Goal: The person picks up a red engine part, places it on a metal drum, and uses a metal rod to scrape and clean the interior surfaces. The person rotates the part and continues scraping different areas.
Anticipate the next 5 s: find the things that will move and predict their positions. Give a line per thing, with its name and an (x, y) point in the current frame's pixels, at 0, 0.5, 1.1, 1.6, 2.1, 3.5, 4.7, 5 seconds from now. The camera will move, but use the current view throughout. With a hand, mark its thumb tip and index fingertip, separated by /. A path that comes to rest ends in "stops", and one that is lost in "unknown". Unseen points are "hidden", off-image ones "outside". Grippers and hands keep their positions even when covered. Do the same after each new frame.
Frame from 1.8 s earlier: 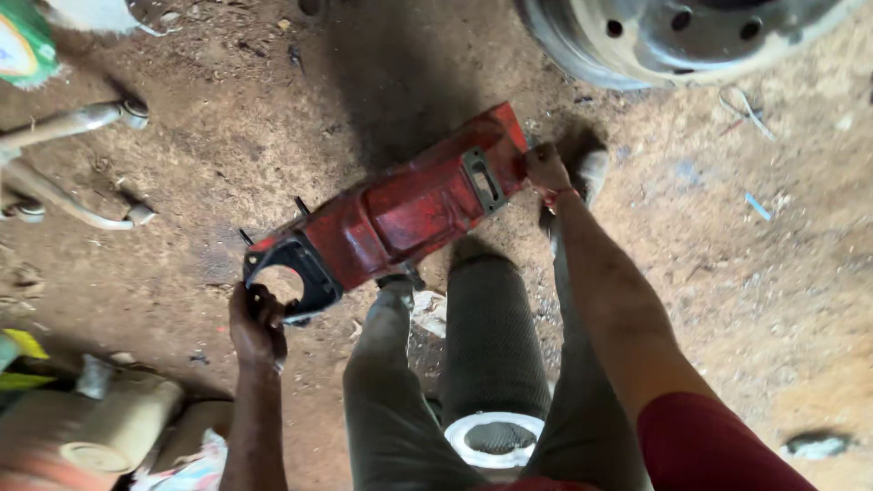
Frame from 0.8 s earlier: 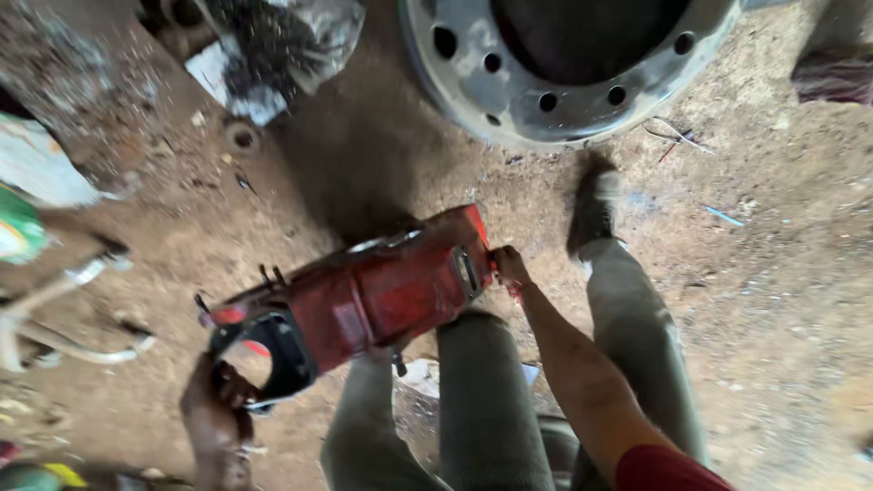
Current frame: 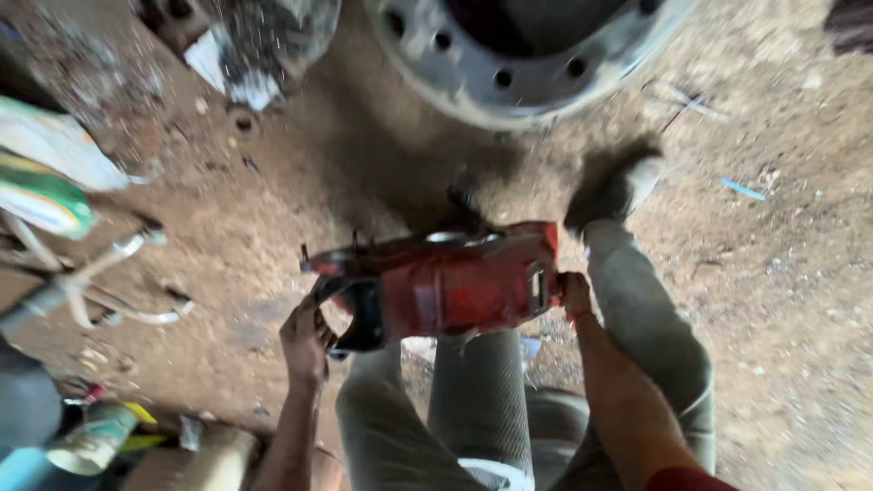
red flywheel housing: (443, 289) (428, 252) (450, 190) (435, 159) (422, 145) (399, 122) (354, 131) (368, 129)
left hand: (307, 297)/(316, 318) (271, 238)/(275, 261) (263, 172)/(267, 197) (261, 91)/(280, 109) (268, 109)/(270, 90) (277, 97)/(272, 70) (302, 50)/(314, 53) (309, 59)/(326, 73)
right hand: (560, 263)/(550, 268) (564, 235)/(559, 242) (598, 203)/(602, 212) (557, 189)/(566, 200) (539, 179)/(547, 206) (438, 198)/(451, 123) (421, 161)/(435, 98) outside

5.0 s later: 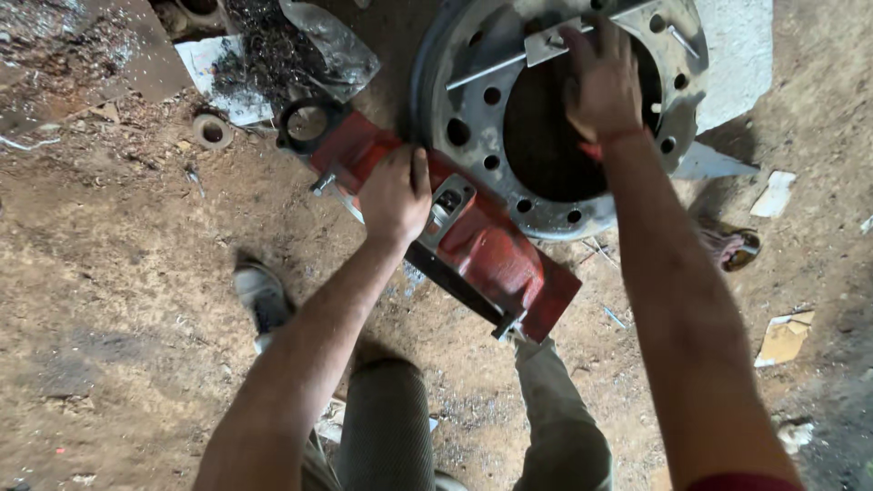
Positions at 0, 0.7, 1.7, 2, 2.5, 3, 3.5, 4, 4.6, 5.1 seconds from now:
red flywheel housing: (447, 221) (439, 215) (423, 225) (421, 229) (423, 255) (440, 240) (453, 241) (453, 241) (478, 237) (460, 222)
metal rod tap wrench: (557, 42) (567, 62) (413, 161) (431, 167) (436, 195) (460, 171) (479, 169) (485, 172) (498, 136) (468, 164)
left hand: (420, 146)/(419, 158) (415, 142)/(414, 154) (382, 146)/(381, 134) (384, 147)/(375, 133) (470, 221)/(464, 211) (445, 140)/(424, 123) (460, 185)/(477, 136) (498, 159)/(492, 129) (493, 173)/(483, 147) (457, 185)/(498, 188)
right hand: (574, 83)/(572, 34) (570, 91)/(581, 58) (473, 187)/(447, 148) (460, 186)/(462, 149) (440, 167)/(447, 119) (473, 169)/(490, 180) (481, 161)/(494, 139) (503, 174)/(504, 174) (480, 294)/(492, 271) (505, 271)/(525, 247)

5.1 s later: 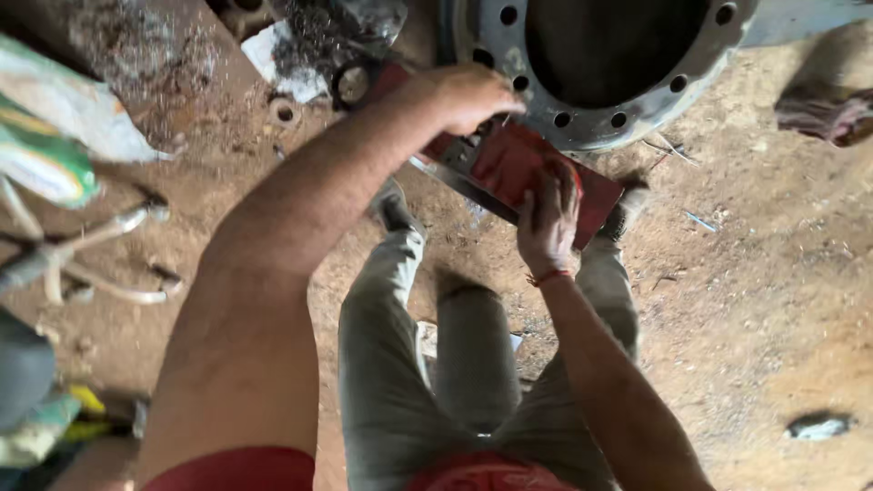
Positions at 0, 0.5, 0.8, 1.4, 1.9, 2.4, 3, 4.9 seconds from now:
metal rod tap wrench: (480, 98) (488, 102) (485, 105) (492, 103) (508, 100) (488, 108) (510, 109) (490, 103)
left hand: (478, 119)/(518, 113) (468, 120)/(487, 126) (484, 128)/(501, 121) (454, 107)/(495, 121) (485, 105)/(507, 73) (475, 99)/(510, 88) (501, 88)/(532, 74) (491, 92)/(512, 45)
right hand: (528, 191)/(545, 165) (539, 188)/(549, 159) (538, 189)/(548, 162) (491, 54)/(509, 58) (508, 92)/(537, 116) (489, 97)/(503, 135) (505, 112)/(498, 138) (485, 171)/(490, 152)

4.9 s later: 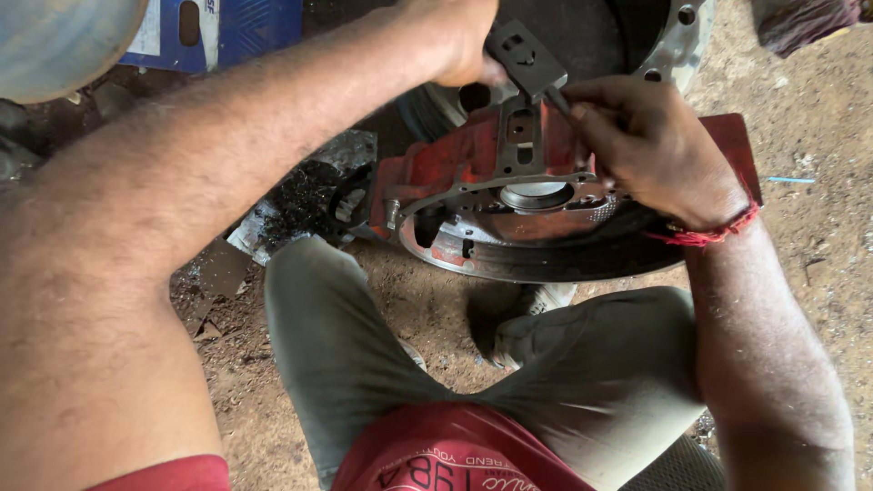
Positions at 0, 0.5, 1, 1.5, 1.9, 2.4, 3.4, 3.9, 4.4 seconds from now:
red flywheel housing: (546, 191) (546, 191) (551, 183) (552, 190) (552, 190) (551, 175) (574, 185) stops
metal rod tap wrench: (525, 59) (551, 68) (552, 64) (548, 75) (514, 80) (523, 55) (526, 83) (542, 53) (529, 73)
left hand: (515, 64)/(510, 9) (550, 92)/(588, 34) (517, 90)/(586, 48) (536, 69)/(565, 70) (547, 69)/(537, 79) (497, 92)/(538, 7) (512, 76)/(547, 83) (551, 74)/(529, 88) (486, 83)/(543, 64)
right hand: (576, 117)/(564, 101) (787, 42)/(762, 47) (671, 101)/(675, 67) (610, 155)/(590, 137) (620, 157)/(604, 135) (677, 70)/(649, 85) (610, 140)/(592, 130) (534, 175)/(528, 148) (688, 97)/(654, 100)

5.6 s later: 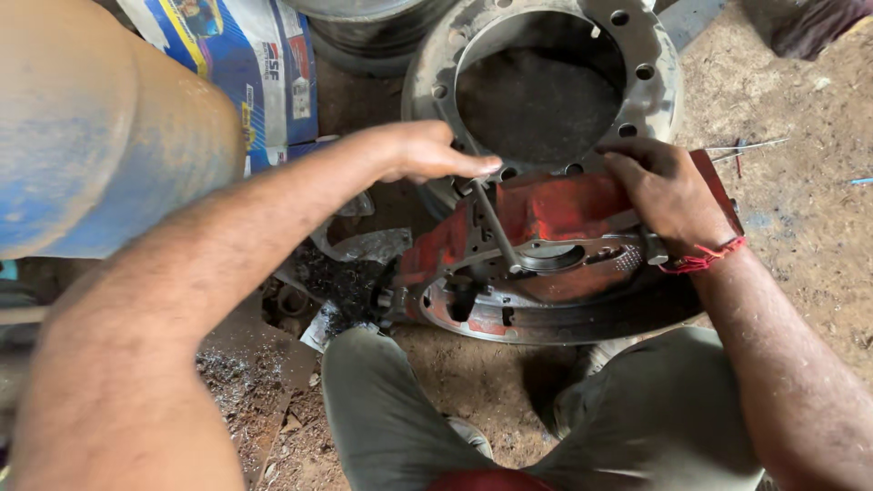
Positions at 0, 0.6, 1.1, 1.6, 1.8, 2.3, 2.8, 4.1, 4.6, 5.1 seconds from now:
red flywheel housing: (552, 245) (530, 254) (552, 243) stops
metal rod tap wrench: (467, 166) (464, 156) (464, 160) (459, 162) (461, 151) (479, 151) (459, 161) (464, 152) (476, 152) (465, 156)
left hand: (485, 155)/(452, 158) (633, 192)/(625, 148) (395, 167)/(354, 208) (393, 194)/(386, 207) (425, 96)/(427, 115) (611, 162)/(581, 151) (384, 235)/(379, 239) (390, 186)/(377, 196) (632, 142)/(603, 164) (389, 253)/(377, 255)
right hand: (610, 154)/(602, 146) (616, 152)/(611, 140) (590, 145)/(596, 92) (538, 101)/(576, 97) (494, 219)/(519, 197) (468, 370)/(466, 358) (545, 99)/(548, 63) (497, 312)/(497, 308) (484, 352)/(486, 345) (510, 310)/(505, 302)

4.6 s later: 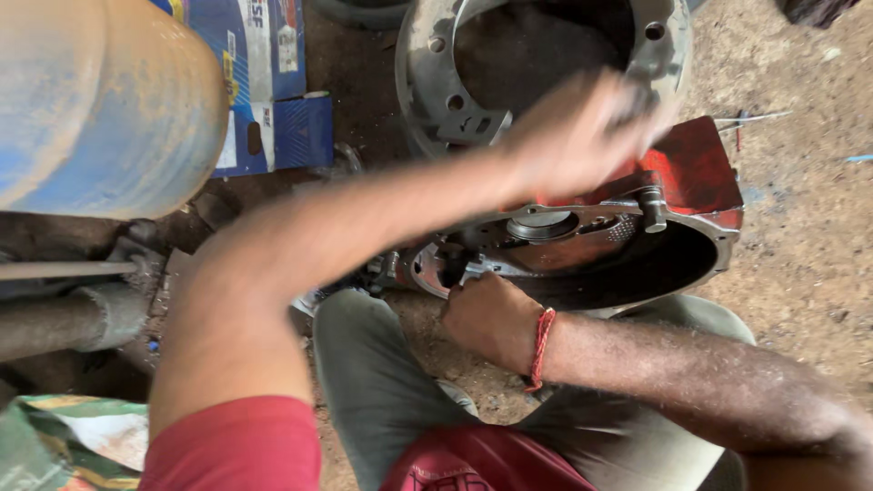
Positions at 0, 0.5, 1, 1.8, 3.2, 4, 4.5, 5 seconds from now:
metal rod tap wrench: (475, 127) (462, 131) (467, 120) (469, 135) (472, 124) (470, 134) (467, 131) (502, 115)
left hand: (633, 123)/(603, 145) (382, 228)/(369, 230) (468, 55)/(472, 51) (414, 251)/(423, 206) (399, 154)/(390, 150) (582, 218)/(560, 180) (407, 125)/(395, 144) (585, 65)/(576, 38)
right hand: (473, 330)/(476, 322) (500, 289)/(497, 281) (483, 235)/(530, 230) (510, 171)/(493, 133) (541, 135)/(557, 127) (466, 69)/(457, 55) (544, 135)/(572, 131) (473, 88)/(478, 80)

